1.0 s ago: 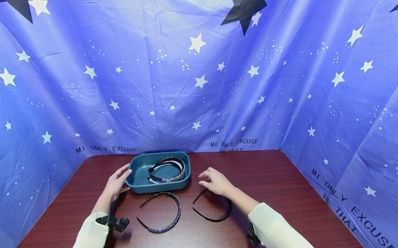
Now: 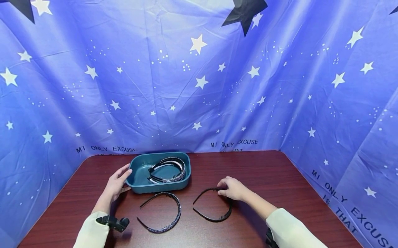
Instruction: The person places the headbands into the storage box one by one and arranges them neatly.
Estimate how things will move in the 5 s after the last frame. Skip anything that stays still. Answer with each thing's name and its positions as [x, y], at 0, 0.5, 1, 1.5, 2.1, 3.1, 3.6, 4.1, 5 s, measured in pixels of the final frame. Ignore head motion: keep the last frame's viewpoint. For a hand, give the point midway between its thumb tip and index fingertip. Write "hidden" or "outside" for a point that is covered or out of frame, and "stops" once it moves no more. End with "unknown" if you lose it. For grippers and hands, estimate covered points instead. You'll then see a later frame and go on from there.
black toothed headband: [213, 205] [213, 205] [213, 205] [214, 204] [215, 200] [214, 190] [212, 185] [209, 179] [203, 176]
right hand: [221, 192] [225, 195] [225, 194] [226, 193] [227, 188] [228, 179] [226, 175] [224, 170] [217, 166]

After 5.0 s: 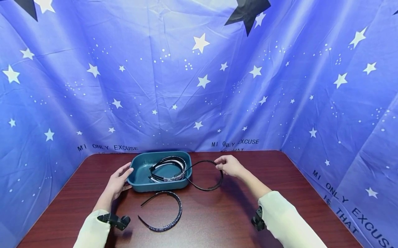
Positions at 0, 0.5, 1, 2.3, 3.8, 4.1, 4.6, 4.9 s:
black toothed headband: [205, 176] [201, 173] [199, 170] [185, 167] [169, 165] stops
right hand: [218, 166] [215, 164] [213, 161] [200, 157] [185, 155] stops

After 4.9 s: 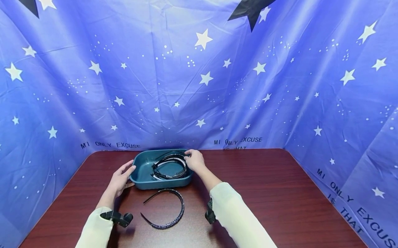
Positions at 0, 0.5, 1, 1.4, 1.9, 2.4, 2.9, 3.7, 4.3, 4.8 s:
right hand: [187, 155] [186, 156] [186, 156] [186, 157] [185, 157] [187, 158] [190, 161] [193, 171] [193, 182] [189, 191]

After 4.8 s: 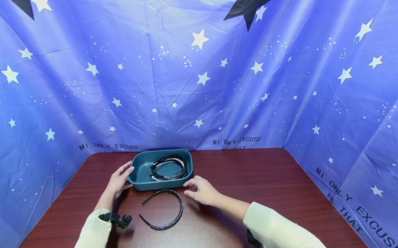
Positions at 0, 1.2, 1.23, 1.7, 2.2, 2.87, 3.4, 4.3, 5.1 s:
sparkly blue patterned headband: [162, 209] [162, 209] [162, 209] [162, 209] [162, 209] [162, 210] [167, 211] [183, 204] [200, 195]
right hand: [187, 192] [180, 195] [180, 195] [177, 193] [176, 195] [177, 196] [179, 194] [195, 188] [211, 181]

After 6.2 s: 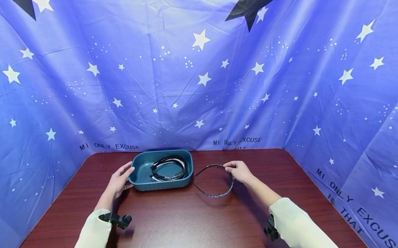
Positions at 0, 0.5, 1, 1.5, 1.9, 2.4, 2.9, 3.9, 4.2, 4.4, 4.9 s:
sparkly blue patterned headband: [214, 181] [215, 176] [213, 174] [211, 172] [209, 172] [205, 169] [200, 167] [188, 167] [186, 167] [183, 167] [176, 167]
right hand: [227, 169] [230, 165] [228, 164] [226, 162] [223, 162] [220, 158] [214, 157] [204, 156] [201, 156] [198, 156] [192, 156]

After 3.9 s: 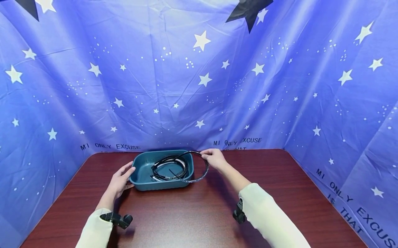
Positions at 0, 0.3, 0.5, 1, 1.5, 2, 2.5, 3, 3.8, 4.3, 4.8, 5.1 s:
sparkly blue patterned headband: [189, 167] [186, 167] [184, 167] [177, 167] [174, 167] [173, 167] stops
right hand: [204, 156] [201, 156] [199, 156] [193, 156] [191, 157] stops

